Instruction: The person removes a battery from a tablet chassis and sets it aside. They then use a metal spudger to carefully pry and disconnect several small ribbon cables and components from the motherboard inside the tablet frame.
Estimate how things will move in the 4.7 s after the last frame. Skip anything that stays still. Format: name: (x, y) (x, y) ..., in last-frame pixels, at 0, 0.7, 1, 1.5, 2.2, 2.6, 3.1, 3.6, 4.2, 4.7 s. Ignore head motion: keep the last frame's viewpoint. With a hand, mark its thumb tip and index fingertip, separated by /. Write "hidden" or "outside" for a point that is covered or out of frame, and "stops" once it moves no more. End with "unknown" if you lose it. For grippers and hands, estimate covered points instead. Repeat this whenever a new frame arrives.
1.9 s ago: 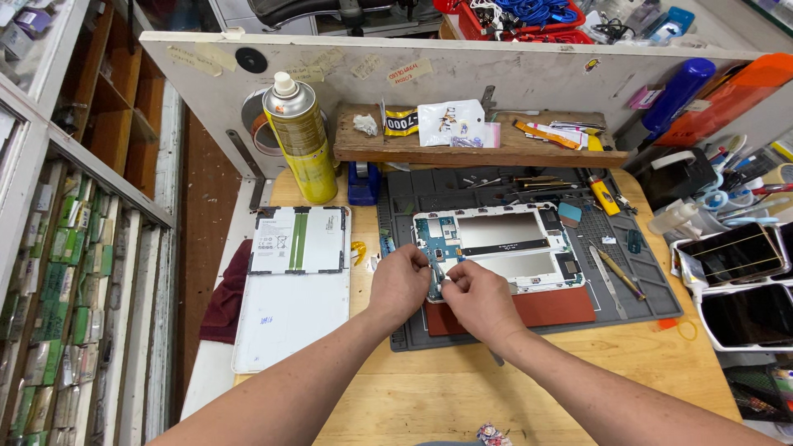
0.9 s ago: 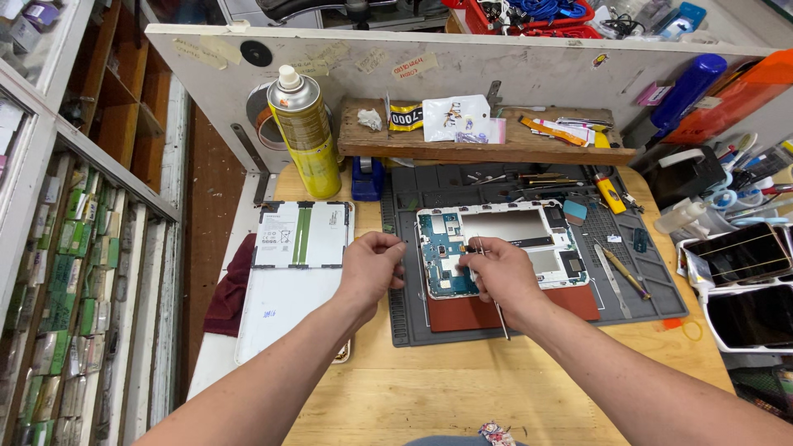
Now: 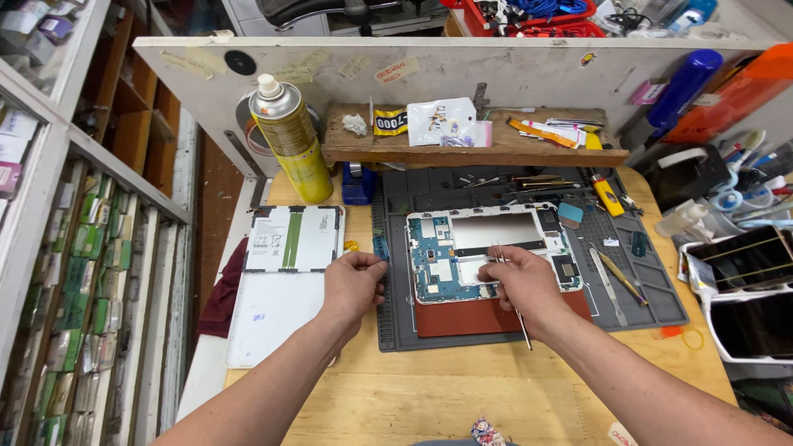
metal tweezers: (514, 304) (493, 290) (503, 290) (510, 293) (479, 240) (462, 250) (453, 256) (470, 278) (454, 238) (431, 256)
left hand: (383, 266)/(383, 266) (301, 284)/(297, 294) (285, 293)/(279, 301) (297, 290)/(299, 284) (417, 253)/(403, 224) (415, 261)/(404, 227) (419, 263)/(403, 229) (417, 265)/(404, 229) (419, 265)/(407, 230) (413, 258)/(406, 227)
right hand: (489, 270)/(486, 255) (465, 261)/(462, 244) (474, 261)/(472, 246) (486, 240)/(478, 251) (470, 245)/(468, 248) (456, 257)/(460, 251) (449, 266)/(449, 257) (437, 245)/(438, 255) (435, 254)/(438, 248) (443, 264)/(444, 259)

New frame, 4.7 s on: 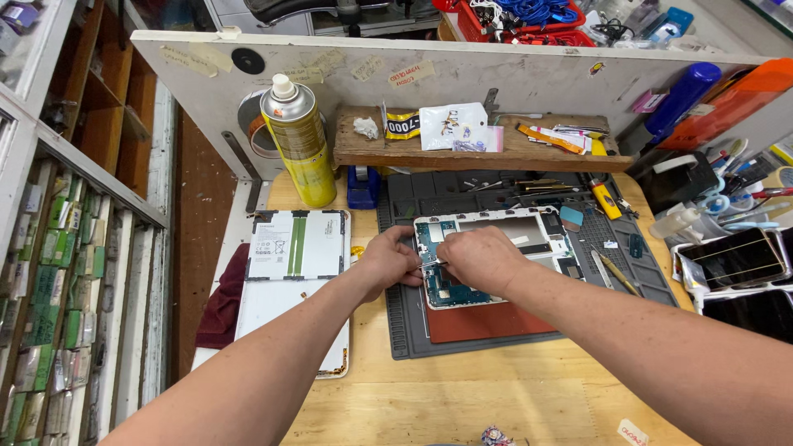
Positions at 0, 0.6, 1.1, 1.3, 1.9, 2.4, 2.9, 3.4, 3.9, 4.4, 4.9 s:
metal tweezers: (439, 261) (474, 247) (476, 256) (475, 257) (468, 240) (442, 254) (429, 252) (434, 250) (454, 256) stops
right hand: (451, 269)/(452, 265) (450, 269)/(453, 262) (455, 273)/(451, 269) (452, 272)/(449, 268) (453, 260)/(451, 246) (445, 268)/(436, 245) (456, 267)/(429, 247) (449, 267)/(427, 237) (451, 269)/(441, 249) (448, 271)/(443, 256) (448, 271)/(442, 255)

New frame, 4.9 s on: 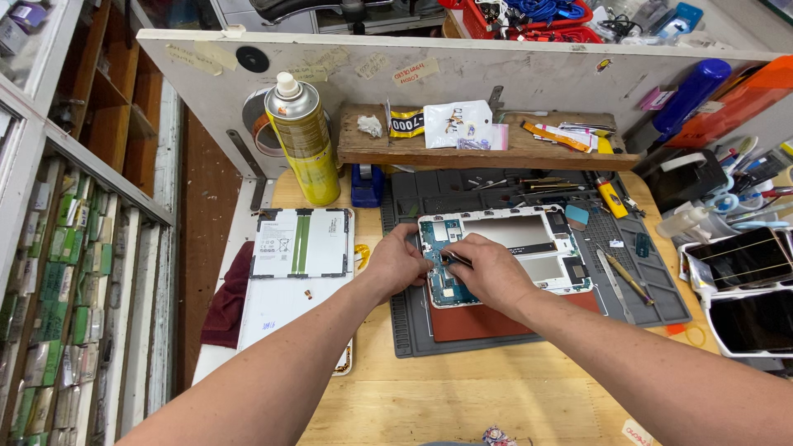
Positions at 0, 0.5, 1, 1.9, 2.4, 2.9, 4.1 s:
metal tweezers: (458, 259) (458, 249) (456, 253) (451, 239) (466, 250) (433, 287) (546, 300)
left hand: (431, 270)/(417, 230) (431, 268)/(417, 228) (431, 269)/(417, 229) (431, 269)/(417, 230) (426, 238)/(425, 244) (337, 280)/(345, 284) (392, 281)/(393, 289)
right hand: (452, 270)/(446, 254) (449, 267)/(447, 256) (451, 268)/(442, 251) (443, 245)/(450, 250) (437, 224)/(437, 230) (396, 257)/(401, 267) (522, 263)/(516, 270)

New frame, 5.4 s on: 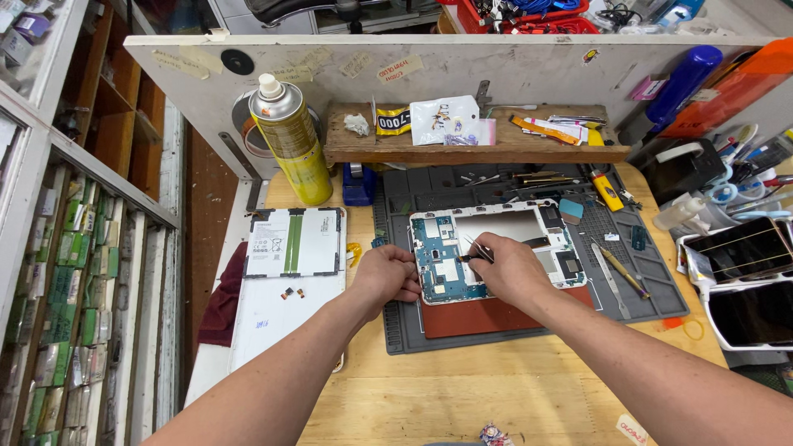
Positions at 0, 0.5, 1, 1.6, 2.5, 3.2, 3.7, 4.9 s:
metal tweezers: (481, 250) (513, 228) (488, 250) (490, 266) (491, 263) (514, 274) (496, 299) (484, 301)
left hand: (409, 264)/(415, 262) (410, 265)/(415, 264) (423, 265)/(416, 266) (426, 269)/(417, 264) (437, 262)/(415, 266) (430, 271)/(416, 265) (431, 303)/(408, 239) (434, 307)/(415, 244)
right hand: (473, 264)/(476, 260) (499, 232)/(504, 234) (479, 263)/(483, 250) (476, 279)/(484, 268) (475, 283)/(483, 269) (499, 275)/(500, 272) (494, 311)/(497, 309) (486, 308)/(494, 309)

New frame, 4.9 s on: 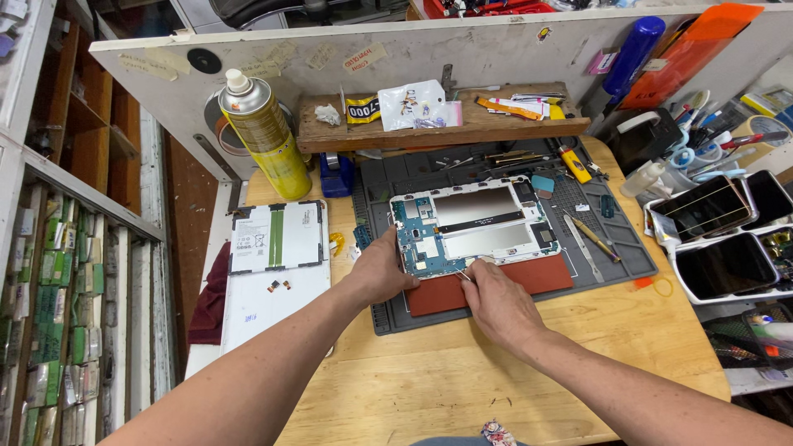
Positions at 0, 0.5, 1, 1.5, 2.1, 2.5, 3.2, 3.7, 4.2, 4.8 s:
metal tweezers: (465, 276) (463, 273) (466, 271) (470, 275) (471, 274) (479, 273) (489, 262) (483, 256) (498, 253) (495, 248)
left hand: (417, 287)/(395, 229) (418, 286)/(398, 233) (430, 285)/(402, 230) (435, 284)/(389, 218) (436, 283)/(390, 218) (435, 280)/(391, 217) stops
right hand: (467, 282)/(474, 284) (464, 280)/(474, 283) (465, 277)/(475, 277) (464, 277)/(477, 249) (465, 277)/(476, 250) (478, 282)/(492, 249) (477, 267)/(479, 255) (477, 263)/(483, 251) (478, 266)/(492, 247) (476, 259)/(489, 255)

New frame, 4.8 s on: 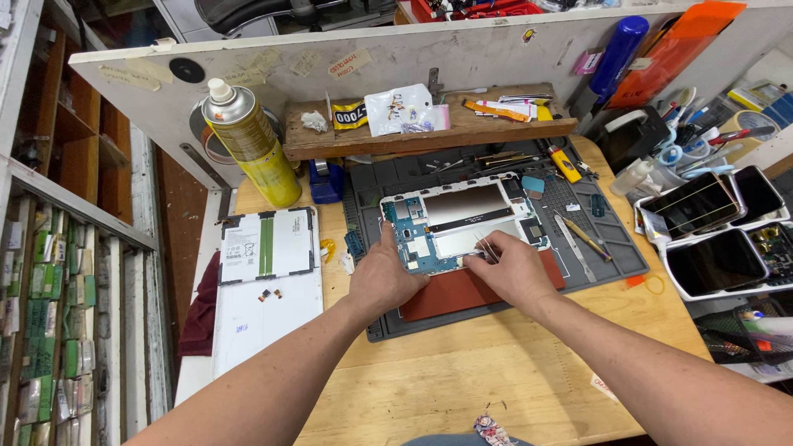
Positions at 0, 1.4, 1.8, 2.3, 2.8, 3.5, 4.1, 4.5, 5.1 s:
metal tweezers: (488, 250) (476, 274) (473, 271) (473, 267) (484, 259) (471, 267) (461, 265) stops
right hand: (469, 262)/(483, 257) (471, 282)/(479, 251) (468, 276)/(474, 251) (470, 273)/(474, 256) (476, 261)/(479, 252) (472, 273)/(475, 264) (464, 271)/(465, 268) (463, 274)/(462, 268) (467, 272)/(470, 268)

